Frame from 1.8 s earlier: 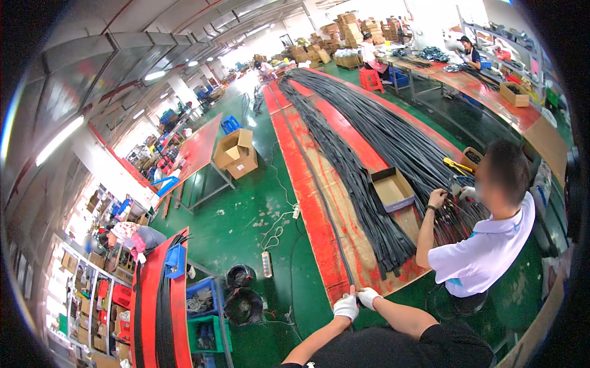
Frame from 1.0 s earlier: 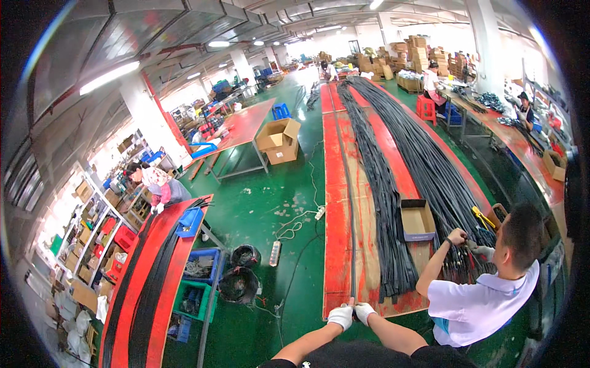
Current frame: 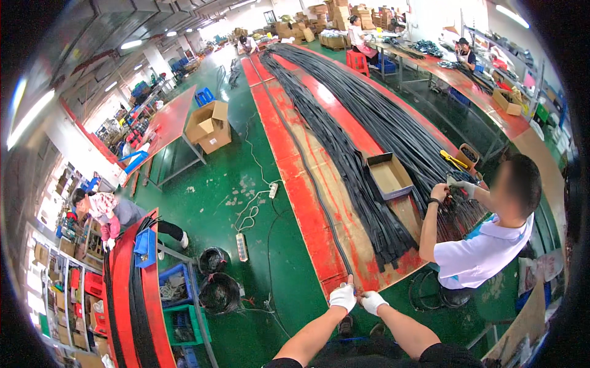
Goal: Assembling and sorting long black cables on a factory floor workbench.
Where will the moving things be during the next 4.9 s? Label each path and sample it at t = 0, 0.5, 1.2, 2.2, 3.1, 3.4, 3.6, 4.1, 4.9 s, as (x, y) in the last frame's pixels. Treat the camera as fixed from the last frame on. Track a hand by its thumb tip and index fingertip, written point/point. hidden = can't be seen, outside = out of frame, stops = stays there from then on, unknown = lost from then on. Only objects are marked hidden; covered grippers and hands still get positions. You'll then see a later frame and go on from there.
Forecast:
long black cable sleeve: (305, 167) (309, 167) (315, 182) (315, 171) (314, 176) (312, 180) (311, 181) (311, 180) (309, 175)
blue air gun with hose: hidden (353, 295) (352, 296) (351, 297) (352, 297) (351, 298) (350, 299) (351, 298) (343, 282)
thin metal pull wire: (360, 296) (356, 297) (357, 301) (354, 300) (357, 308) (356, 309) (355, 309) (355, 308) (349, 294)
left hand: (353, 295)/(349, 276) (350, 297)/(346, 276) (351, 299)/(348, 281) (349, 299)/(348, 280) (349, 301)/(347, 282) (348, 303)/(346, 283) (348, 303)/(345, 283) (347, 299)/(345, 282) (339, 284)/(336, 266)
right hand: (358, 299)/(360, 300) (352, 299)/(350, 301) (360, 300)/(355, 304) (354, 298)/(351, 300) (357, 312)/(352, 314) (357, 314)/(351, 316) (356, 313)/(351, 317) (356, 312)/(351, 316) (349, 297)/(346, 300)

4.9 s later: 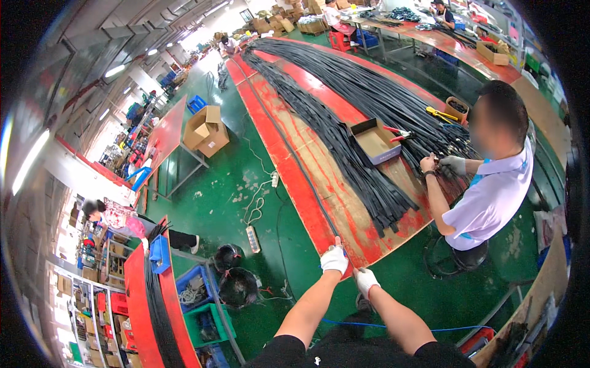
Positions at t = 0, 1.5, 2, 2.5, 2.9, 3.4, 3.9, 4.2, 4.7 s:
long black cable sleeve: (293, 154) (295, 155) (301, 159) (298, 167) (319, 159) (314, 175) (317, 169) (311, 176) (315, 175)
blue air gun with hose: (346, 254) (346, 249) (348, 251) (350, 257) (357, 248) (355, 259) (359, 255) (350, 261) (359, 266)
thin metal pull wire: (353, 266) (366, 292) (363, 281) (380, 309) (366, 268) (381, 323) (372, 272) (379, 316) (376, 293)
left hand: (342, 256)/(336, 238) (346, 250)/(339, 236) (343, 251)/(339, 235) (348, 260)/(342, 243) (354, 246)/(348, 234) (353, 259)/(348, 244) (359, 258)/(352, 241) (348, 263)/(341, 247) (355, 267)/(351, 252)
right hand: (354, 269)/(351, 273) (375, 302)/(372, 310) (366, 289)/(362, 296) (402, 345)/(399, 352) (369, 270)/(367, 278) outside (377, 278)/(375, 286) (403, 358)/(402, 362) (384, 301)/(378, 302)

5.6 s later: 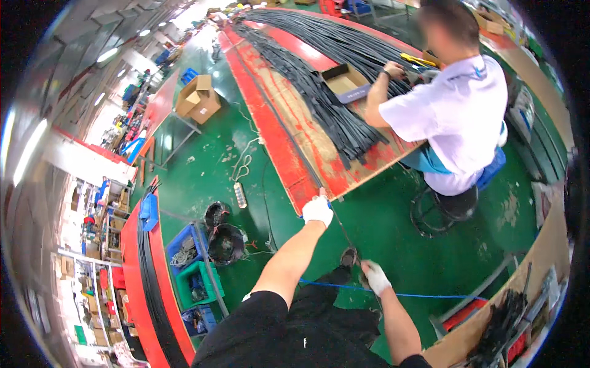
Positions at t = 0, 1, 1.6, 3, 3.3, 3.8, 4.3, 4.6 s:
long black cable sleeve: (277, 114) (282, 119) (287, 125) (286, 123) (292, 142) (293, 149) (300, 141) (301, 156)
blue air gun with hose: (329, 205) (331, 206) (326, 209) (330, 208) (332, 223) (329, 227) (331, 221) (335, 240)
thin metal pull wire: (349, 240) (346, 233) (362, 283) (348, 230) (346, 242) (357, 278) (346, 234) (347, 258)
left hand: (324, 204)/(321, 191) (324, 208)/(322, 191) (320, 210)/(318, 193) (324, 213)/(321, 192) (328, 225)/(323, 205) (326, 232)/(320, 209) (332, 231)/(322, 203) (331, 244)/(328, 223)
right hand: (363, 266)/(358, 270) (357, 245)/(351, 252) (390, 343)/(390, 345) (357, 244)/(355, 245) (354, 256)/(355, 261) (377, 317)/(374, 324) (355, 249)/(355, 250) (356, 269)/(354, 274)

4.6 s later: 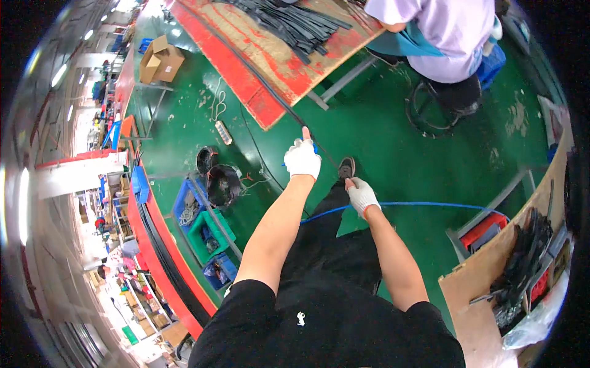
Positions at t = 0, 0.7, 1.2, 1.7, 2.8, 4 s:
blue air gun with hose: (314, 148) (302, 140) (313, 143) (308, 134) (305, 133) (298, 141)
thin metal pull wire: (335, 167) (330, 167) (333, 158) (330, 156) (328, 162) (316, 158)
left hand: (311, 154)/(302, 130) (301, 147)/(287, 121) (310, 148)/(302, 122) (308, 142)/(294, 116) (304, 142)/(294, 114) (299, 150)/(294, 119)
right hand: (348, 179)/(347, 186) (351, 189)/(351, 198) (358, 177)/(359, 184) (355, 181)/(357, 189) (355, 191)/(357, 198) (305, 131)/(304, 132)

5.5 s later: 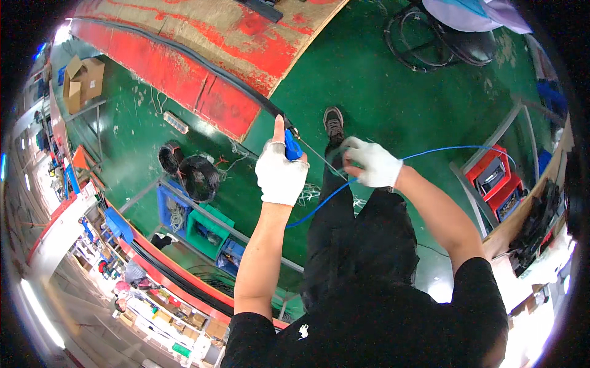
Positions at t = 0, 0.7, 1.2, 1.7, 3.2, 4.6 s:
blue air gun with hose: (292, 145) (293, 141) (295, 140) (294, 140) (304, 139) (303, 140)
thin metal pull wire: (323, 159) (327, 157) (328, 156) (337, 169) (338, 158) (338, 160)
left hand: (294, 156)/(275, 116) (295, 151)/(277, 115) (301, 151)/(277, 114) (302, 147)/(278, 113) stops
right hand: (351, 170)/(351, 164) (320, 134)/(326, 124) (330, 93)/(336, 88) (300, 136)/(302, 118) (327, 123)/(326, 126) (318, 131)/(321, 134)

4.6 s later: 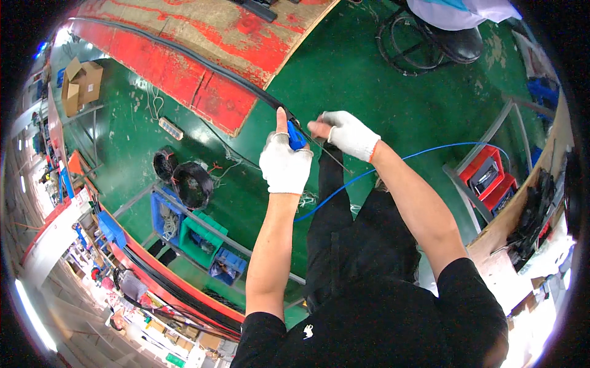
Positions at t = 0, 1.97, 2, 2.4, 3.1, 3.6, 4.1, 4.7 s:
long black cable sleeve: (189, 53) (93, 40) (93, 38) (84, 39) (93, 29) (106, 24) stops
blue air gun with hose: (296, 136) (277, 118) (279, 114) (297, 64) (325, 34) (317, 48) (300, 52) (304, 44)
thin metal pull wire: (331, 155) (329, 178) (332, 175) (358, 126) (376, 98) (366, 97) (354, 98) (352, 94)
left hand: (299, 145)/(277, 109) (292, 138)/(284, 106) (293, 135)/(285, 102) (321, 85)/(307, 50) (342, 56)/(333, 20) (333, 64)/(327, 34) (318, 69)/(311, 38) (317, 64)/(310, 32)
right hand: (311, 127)/(313, 131) (325, 63)/(333, 62) (327, 61)/(335, 60) (315, 47)/(325, 52) (326, 46)/(335, 53) (335, 54)/(342, 63) (332, 58)/(338, 60) (336, 57)/(344, 61)

